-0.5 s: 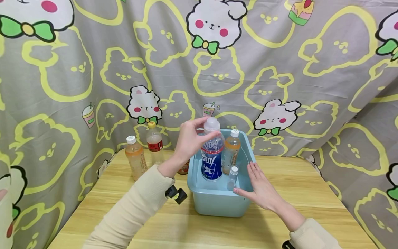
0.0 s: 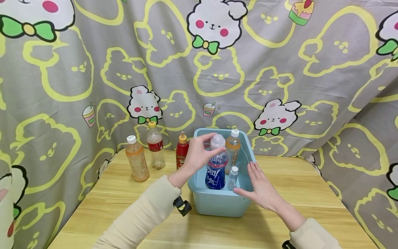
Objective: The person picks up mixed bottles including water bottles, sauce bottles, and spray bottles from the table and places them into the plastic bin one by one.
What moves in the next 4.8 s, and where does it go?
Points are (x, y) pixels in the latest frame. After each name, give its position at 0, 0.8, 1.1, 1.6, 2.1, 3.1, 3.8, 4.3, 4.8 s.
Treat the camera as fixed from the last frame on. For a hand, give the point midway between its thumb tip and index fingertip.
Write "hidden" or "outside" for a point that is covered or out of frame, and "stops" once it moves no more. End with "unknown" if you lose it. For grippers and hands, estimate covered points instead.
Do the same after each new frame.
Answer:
large clear water bottle with blue label: (216, 165) (227, 174) (231, 176) (236, 178) stops
left hand: (223, 142) (234, 157) (238, 160) (243, 164) (246, 165) (243, 162) (221, 158) (202, 152) (186, 149)

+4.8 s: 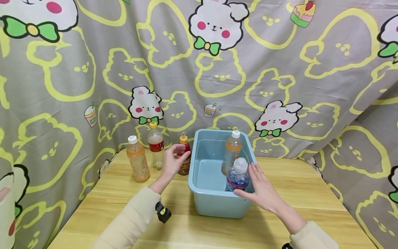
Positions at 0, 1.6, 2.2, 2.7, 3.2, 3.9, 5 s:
red ketchup bottle with yellow nozzle: (185, 155) (184, 155) (184, 155) (184, 155) (184, 152) (183, 144) (189, 123)
left hand: (187, 150) (184, 140) (184, 140) (185, 139) (184, 134) (183, 124) (191, 101)

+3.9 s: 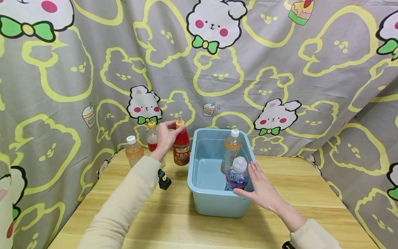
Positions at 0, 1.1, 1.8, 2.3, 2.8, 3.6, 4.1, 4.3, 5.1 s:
red ketchup bottle with yellow nozzle: (182, 144) (186, 123) (201, 121) (207, 129) (210, 140) (210, 148) (210, 151) stops
left hand: (182, 123) (189, 100) (204, 98) (211, 108) (213, 120) (213, 130) (212, 134) stops

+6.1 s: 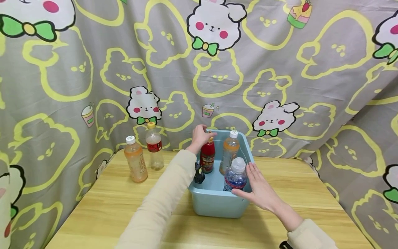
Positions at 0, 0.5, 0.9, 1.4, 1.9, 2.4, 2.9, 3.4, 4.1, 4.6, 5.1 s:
left hand: (211, 130) (210, 125) (203, 127) (188, 135) (170, 142) (153, 150) (135, 150) (125, 146) (128, 142) stops

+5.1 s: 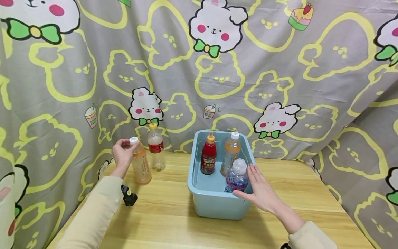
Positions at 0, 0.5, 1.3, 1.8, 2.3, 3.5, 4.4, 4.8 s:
orange-labeled drink bottle with white cap: (140, 162) (145, 162) (158, 157) (166, 148) (178, 136) (208, 144) (210, 160) (210, 163)
left hand: (132, 142) (139, 141) (153, 135) (164, 124) (175, 112) (206, 121) (211, 139) (212, 143)

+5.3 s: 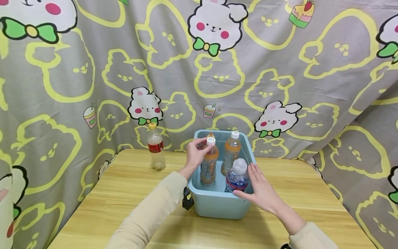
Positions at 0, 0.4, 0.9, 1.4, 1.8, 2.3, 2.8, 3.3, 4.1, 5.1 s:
left hand: (212, 142) (212, 142) (212, 143) (211, 144) (212, 145) (212, 145) (212, 144) (207, 145) (181, 144) (153, 135)

